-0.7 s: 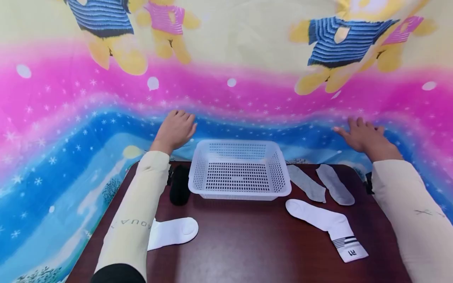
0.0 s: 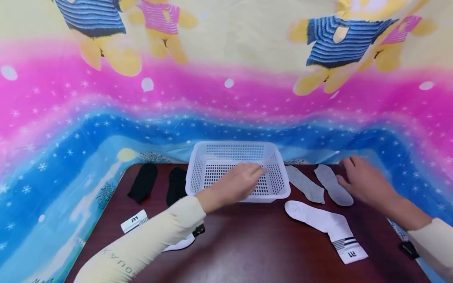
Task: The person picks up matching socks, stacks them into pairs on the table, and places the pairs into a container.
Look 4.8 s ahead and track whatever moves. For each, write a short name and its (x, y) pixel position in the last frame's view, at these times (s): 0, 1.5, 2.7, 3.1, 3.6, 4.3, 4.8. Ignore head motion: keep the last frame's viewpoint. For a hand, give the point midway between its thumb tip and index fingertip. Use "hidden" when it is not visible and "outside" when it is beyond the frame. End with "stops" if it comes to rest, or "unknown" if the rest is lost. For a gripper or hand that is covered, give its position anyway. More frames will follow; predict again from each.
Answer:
white sock with black stripes: (330, 223) (330, 223) (328, 221) (330, 221) (326, 222) (306, 232) (294, 238)
left hand: (265, 176) (302, 218) (301, 216) (305, 215) (298, 212) (276, 221) (259, 226)
right hand: (343, 173) (345, 255) (352, 250) (362, 236) (360, 228) (341, 221) (323, 221)

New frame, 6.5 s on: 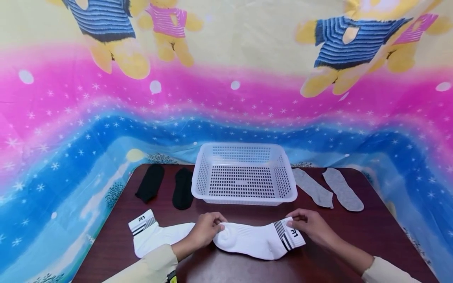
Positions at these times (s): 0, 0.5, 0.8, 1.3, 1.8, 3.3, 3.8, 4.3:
white sock with black stripes: (160, 237) (160, 237) (160, 237) (160, 237) (160, 237) (163, 238) (162, 238) (175, 230)
left hand: (228, 227) (226, 224) (225, 224) (226, 227) (223, 229) (136, 221) (135, 224) (152, 213)
right hand: (289, 221) (289, 223) (288, 220) (277, 236) (278, 236) (189, 232) (185, 232) (198, 228)

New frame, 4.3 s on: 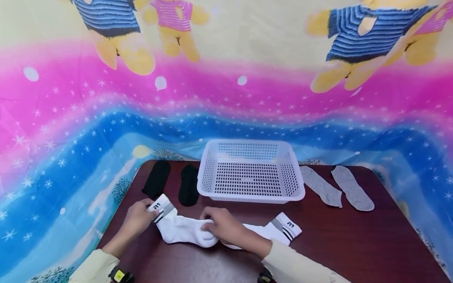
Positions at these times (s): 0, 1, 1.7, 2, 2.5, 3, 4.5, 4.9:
white sock with black stripes: (180, 228) (258, 271) (261, 270) (260, 270) (256, 274) (263, 273) (280, 250) (279, 242)
left hand: (158, 211) (230, 256) (232, 254) (242, 254) (260, 261) (267, 268) (259, 236) (244, 225)
right hand: (204, 227) (297, 268) (302, 262) (284, 259) (263, 250) (267, 256) (290, 211) (302, 211)

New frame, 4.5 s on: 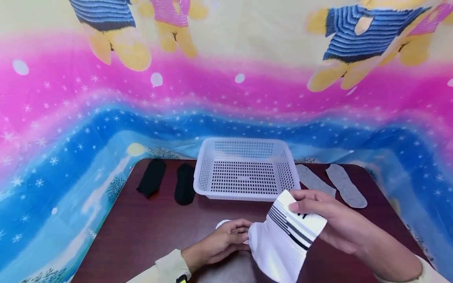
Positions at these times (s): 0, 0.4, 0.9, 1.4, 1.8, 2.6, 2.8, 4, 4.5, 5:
white sock with black stripes: (277, 248) (277, 239) (268, 232) (263, 232) (260, 235) (257, 237) (257, 237) (258, 239) (260, 241) (262, 237)
left hand: (256, 234) (242, 223) (227, 224) (227, 225) (227, 226) (225, 230) (225, 228) (228, 225) (231, 226) (228, 218)
right hand: (288, 208) (299, 209) (304, 212) (297, 214) (292, 216) (291, 219) (290, 218) (289, 227) (289, 230) (292, 226)

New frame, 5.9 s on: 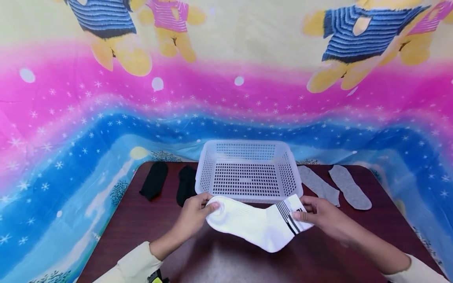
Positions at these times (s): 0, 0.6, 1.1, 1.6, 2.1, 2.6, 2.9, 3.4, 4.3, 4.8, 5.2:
white sock with black stripes: (260, 224) (260, 208) (256, 190) (256, 174) (252, 167) (249, 166) (248, 167) (247, 174) (246, 178) stops
left hand: (220, 205) (219, 192) (216, 174) (219, 159) (220, 154) (224, 151) (224, 154) (224, 158) (224, 170) (224, 173) (227, 173)
right hand: (294, 211) (294, 193) (292, 176) (289, 161) (284, 155) (277, 154) (275, 156) (270, 162) (271, 172) stops

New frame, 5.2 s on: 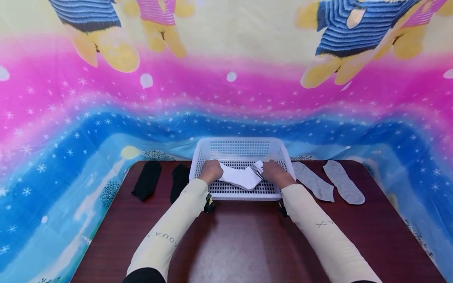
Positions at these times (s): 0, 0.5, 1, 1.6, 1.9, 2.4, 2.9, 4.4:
gray ankle sock: (314, 182) (314, 182) (314, 182) (314, 182) (314, 182) (314, 183) (311, 181) (311, 197)
left hand: (221, 172) (227, 174) (243, 184) (269, 182) (288, 187) (280, 195) (221, 200) (202, 196)
right hand: (266, 172) (269, 171) (286, 155) (320, 174) (329, 183) (333, 190) (331, 189) (327, 208)

